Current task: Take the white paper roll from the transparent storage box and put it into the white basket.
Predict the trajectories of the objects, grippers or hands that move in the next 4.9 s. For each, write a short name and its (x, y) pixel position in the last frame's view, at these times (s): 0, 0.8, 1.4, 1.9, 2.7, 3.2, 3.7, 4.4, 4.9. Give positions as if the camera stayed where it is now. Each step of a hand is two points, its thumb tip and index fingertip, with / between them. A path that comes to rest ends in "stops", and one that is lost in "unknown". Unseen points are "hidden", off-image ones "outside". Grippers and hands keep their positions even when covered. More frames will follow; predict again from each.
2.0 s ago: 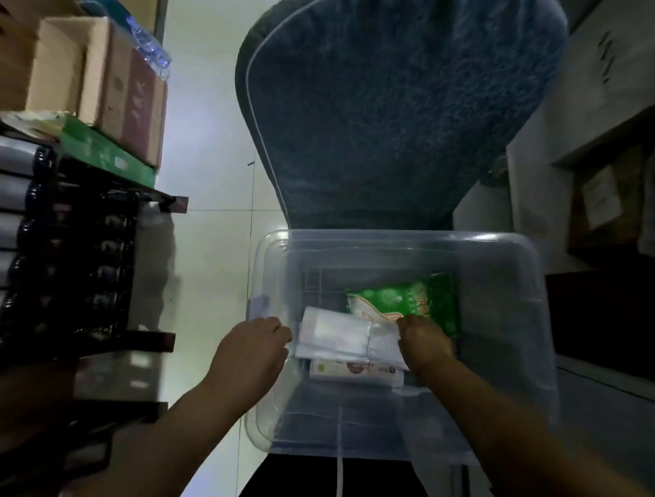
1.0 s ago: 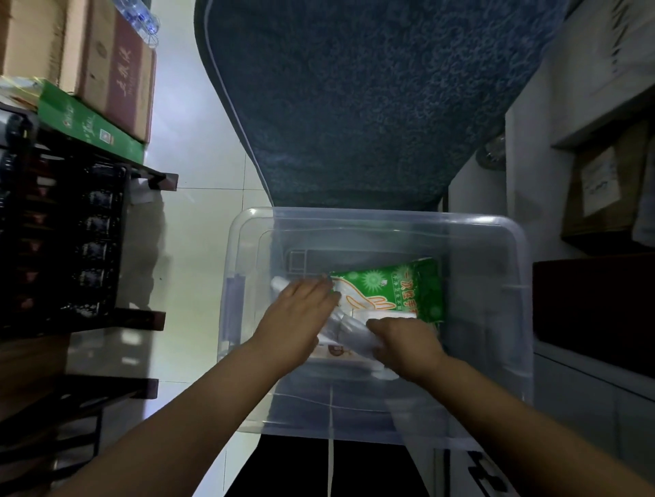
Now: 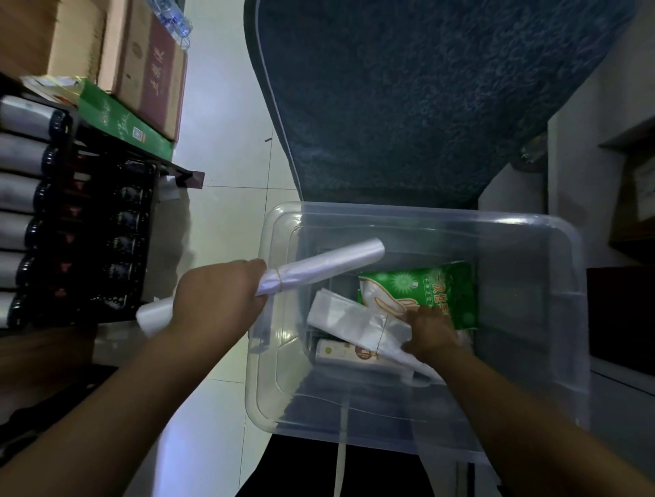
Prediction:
white paper roll with rubber band: (264, 284) (334, 262) hidden outside outside stops
folded white paper roll with rubber band: (374, 333) (525, 354) hidden hidden hidden hidden outside outside outside
left hand: (264, 283)/(259, 278) (336, 283)/(318, 274) unknown
right hand: (403, 343)/(406, 314) (564, 421)/(569, 416) unknown

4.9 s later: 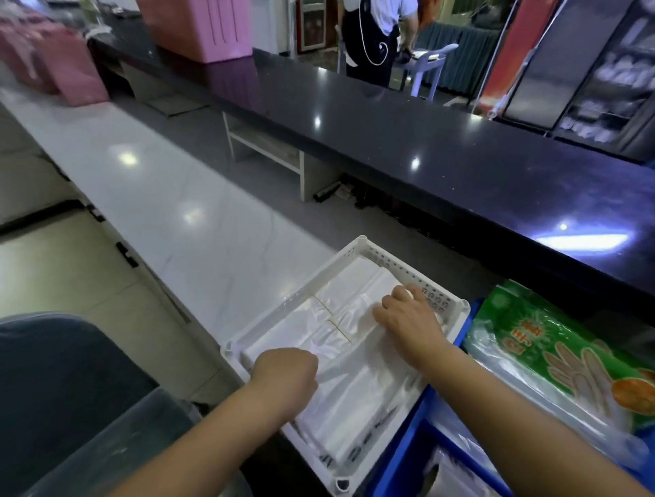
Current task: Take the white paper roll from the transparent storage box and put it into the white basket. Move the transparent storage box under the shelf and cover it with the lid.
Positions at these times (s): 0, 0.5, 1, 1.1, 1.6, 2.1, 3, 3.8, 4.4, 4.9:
transparent storage box: (128, 451) (128, 451) (128, 451) outside outside outside outside hidden hidden hidden
left hand: (309, 372)/(301, 382) (215, 364)/(216, 370) (12, 473)/(16, 469) outside outside outside outside outside unknown
right hand: (391, 320)/(381, 318) (282, 403)/(286, 367) (248, 403)/(249, 379) (212, 431)/(209, 413) outside outside outside unknown

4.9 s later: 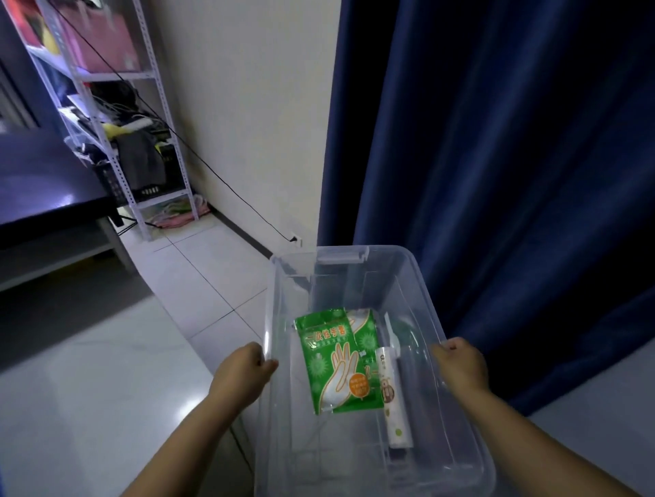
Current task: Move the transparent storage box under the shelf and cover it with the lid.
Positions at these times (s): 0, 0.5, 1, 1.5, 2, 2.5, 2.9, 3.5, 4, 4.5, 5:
transparent storage box: (366, 377) (316, 273) (257, 228) (207, 186) (169, 158) (106, 152) (47, 150) outside outside outside outside
left hand: (273, 357)/(262, 368) (252, 278)/(248, 280) (201, 241)/(201, 244) (157, 201)/(158, 200) (131, 178)/(132, 178) (71, 178)/(73, 176) (17, 180)/(20, 176) outside outside outside outside
right hand: (432, 347)/(435, 356) (356, 247)/(359, 247) (287, 208)/(290, 208) (237, 169)/(240, 169) (186, 144)/(190, 144) (118, 138)/(122, 138) (55, 136)/(60, 137) outside outside outside outside

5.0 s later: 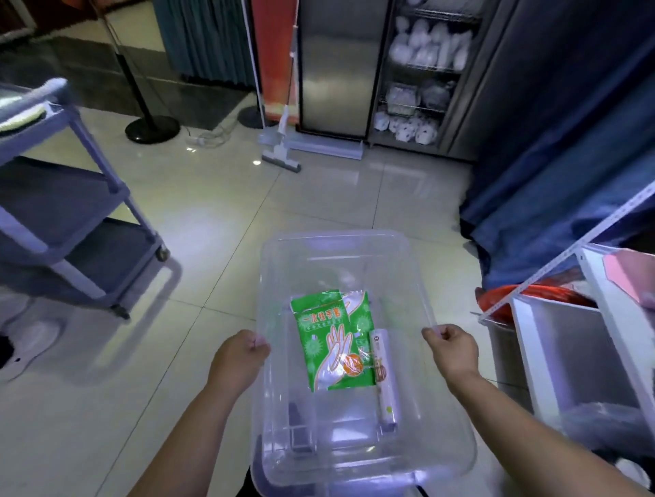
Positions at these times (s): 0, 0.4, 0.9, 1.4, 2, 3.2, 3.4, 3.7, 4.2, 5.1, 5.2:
transparent storage box: (353, 357) (384, 274) (448, 268) (446, 294) (437, 311) stops
transparent box lid: (604, 425) (604, 425) (604, 425) hidden hidden (591, 421) (587, 429) (587, 391) (475, 303) (437, 317) (436, 318)
left hand: (267, 347)/(264, 352) (326, 242)/(323, 244) (400, 246)/(399, 245) (404, 288)/(407, 283) (405, 307)/(403, 305) (505, 321)/(514, 322) (507, 317)/(516, 318) (506, 304)/(516, 307) (473, 272)/(488, 282) (402, 291)/(406, 299) (400, 293)/(405, 299)
right hand: (426, 332)/(429, 340) (452, 284)/(450, 290) (496, 285)/(498, 284) (484, 310)/(483, 312) (474, 327)/(474, 327) (629, 404)/(614, 408) (625, 402)/(616, 418) (569, 364)/(567, 367) (461, 297)/(471, 301) (428, 355)/(427, 366) (429, 355)/(429, 367)

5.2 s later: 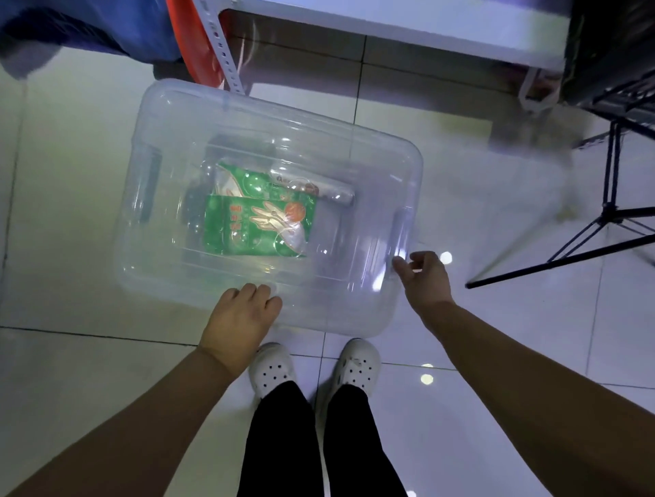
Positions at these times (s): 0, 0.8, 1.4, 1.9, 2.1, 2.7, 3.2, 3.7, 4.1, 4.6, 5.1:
transparent storage box: (268, 213) (268, 213) (268, 213) (287, 193) (287, 193) (392, 183) outside outside outside outside outside
transparent box lid: (271, 205) (290, 192) (302, 194) (293, 191) (292, 190) (390, 184) (548, 9) outside outside outside outside
left hand: (234, 331)/(255, 318) (295, 313)/(304, 285) (174, 198)/(142, 199) (169, 197)/(154, 200) (164, 198)/(151, 198) (154, 103)/(129, 81) outside outside outside outside outside
right hand: (394, 257)/(410, 255) (413, 208)/(426, 209) (360, 212)/(363, 183) (407, 214)/(421, 196) (411, 199)/(418, 202) (558, 222)/(555, 242) outside outside outside/(545, 47) outside outside

